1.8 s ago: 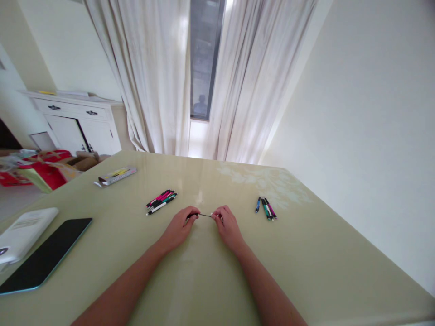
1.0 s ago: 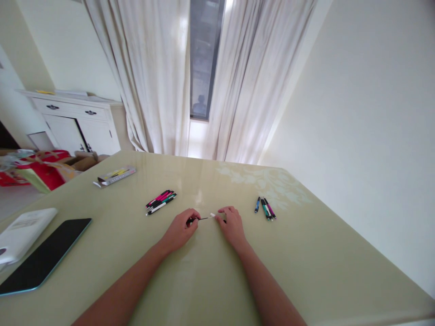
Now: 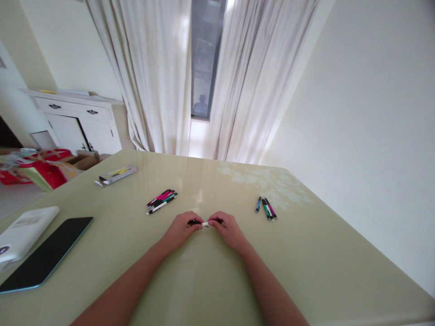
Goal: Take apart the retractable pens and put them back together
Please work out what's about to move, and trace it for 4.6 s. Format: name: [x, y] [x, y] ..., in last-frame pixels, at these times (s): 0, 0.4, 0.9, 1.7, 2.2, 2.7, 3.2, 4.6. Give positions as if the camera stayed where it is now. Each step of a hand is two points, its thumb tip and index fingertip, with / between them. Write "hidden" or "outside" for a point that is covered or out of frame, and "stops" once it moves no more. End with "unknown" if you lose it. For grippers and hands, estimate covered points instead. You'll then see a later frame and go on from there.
left hand: [202, 225]/[204, 225] [203, 223]/[204, 223] [202, 219]/[206, 219] [203, 219]/[202, 221] [201, 217]/[202, 221] [197, 218]/[208, 214] [205, 224]/[203, 222] [206, 226]/[209, 227]

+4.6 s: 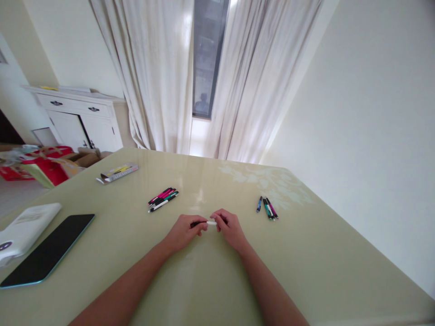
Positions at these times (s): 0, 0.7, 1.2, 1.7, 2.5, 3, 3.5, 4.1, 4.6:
white and black retractable pen: [211, 222] [207, 216] [209, 217] [210, 217] [212, 212] stops
left hand: [207, 225]/[210, 226] [205, 218]/[207, 217] [205, 220]/[207, 220] [208, 221]/[209, 215] [199, 210]/[201, 212] [200, 211]/[201, 217] [199, 210]/[199, 218] [200, 211]/[201, 217] [203, 216]/[203, 222]
right hand: [214, 215]/[211, 220] [212, 215]/[212, 217] [214, 213]/[212, 220] [216, 210]/[217, 225] [220, 207]/[218, 219] [220, 207]/[219, 218] [220, 207]/[218, 218] [221, 206]/[219, 217] [221, 207]/[218, 212]

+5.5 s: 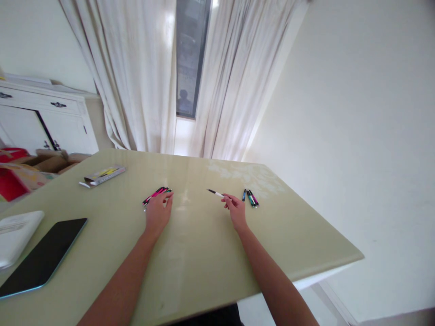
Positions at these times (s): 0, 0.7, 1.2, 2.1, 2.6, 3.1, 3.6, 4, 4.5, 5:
white and black retractable pen: [219, 195] [242, 197] stops
green and black retractable pen: hidden [162, 195] [162, 196] [166, 199] [198, 210] [199, 209] [198, 211] [201, 209] stops
left hand: [172, 197]/[173, 194] [158, 201]/[155, 199] [160, 202]/[158, 201] [161, 204]/[160, 202] [195, 211]/[195, 209] [193, 207]/[192, 210] [193, 210]/[194, 209] [196, 209]/[195, 213] stops
right hand: [227, 196]/[223, 194] [246, 202]/[247, 199] [223, 197]/[221, 197] [205, 210]/[202, 211] [200, 213]/[200, 214] [201, 210]/[203, 211] stops

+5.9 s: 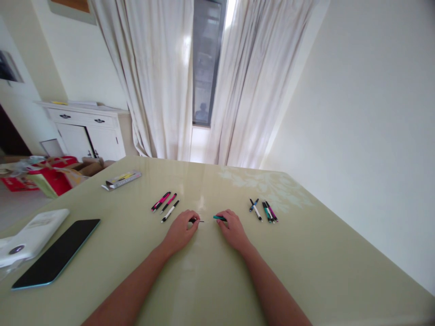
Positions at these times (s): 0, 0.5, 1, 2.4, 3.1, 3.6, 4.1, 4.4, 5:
black pen grip section: [193, 221] [193, 219] [193, 219] [192, 221] [183, 219] [184, 217] [195, 225] [203, 223] [207, 217]
thin pen ink refill: [201, 221] [202, 220] [207, 220] [211, 214] [204, 220] [200, 222] [198, 226] [197, 227] [195, 229]
left hand: [198, 220]/[199, 221] [199, 219]/[197, 221] [202, 220]/[202, 218] [194, 220]/[200, 221] [188, 218]/[187, 216] [187, 215]/[188, 212] [197, 225]/[200, 217] [204, 232]/[209, 213] [190, 219]/[191, 219]
right hand: [220, 220]/[216, 218] [222, 218]/[220, 215] [215, 219]/[214, 222] [221, 217]/[219, 219] [212, 226]/[211, 228] [209, 228]/[207, 230] [202, 226]/[201, 227] [205, 224]/[206, 226] [226, 219]/[224, 219]

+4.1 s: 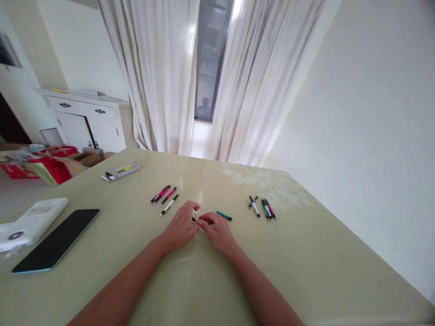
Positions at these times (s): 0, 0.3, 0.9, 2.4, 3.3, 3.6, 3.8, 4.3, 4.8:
green and black retractable pen: [224, 216] [224, 216] [222, 214] [218, 207] stops
black pen grip section: [194, 219] [202, 218] [206, 211] [206, 211] [206, 211] [206, 211] [206, 211] [210, 213] [201, 211]
thin pen ink refill: [197, 220] [196, 221] [193, 223] hidden [200, 211] [203, 212] [204, 217] [219, 204] [209, 212]
left hand: [196, 219]/[199, 211] [202, 226]/[208, 207] [189, 212]/[190, 213] [196, 215]/[197, 218] [197, 209]/[200, 211] [196, 209]/[200, 210] [201, 216]/[202, 218] [208, 213]/[213, 212] [202, 210]/[207, 210]
right hand: [200, 220]/[199, 221] [204, 219]/[204, 220] [224, 214]/[223, 215] [214, 213]/[212, 216] [210, 215]/[209, 219] [211, 216]/[209, 218] [209, 218]/[208, 219] [221, 207]/[220, 209] [215, 213]/[213, 215]

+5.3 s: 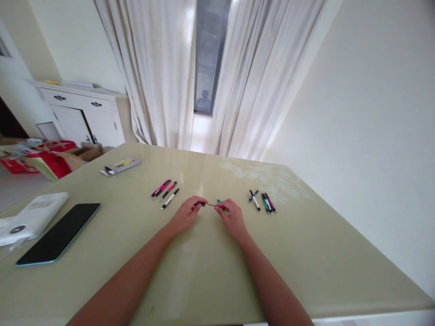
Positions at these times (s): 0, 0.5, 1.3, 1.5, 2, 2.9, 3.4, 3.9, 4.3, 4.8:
green and black retractable pen: [219, 201] [217, 203] [214, 206] [211, 208] [210, 209] [211, 209] [213, 205] stops

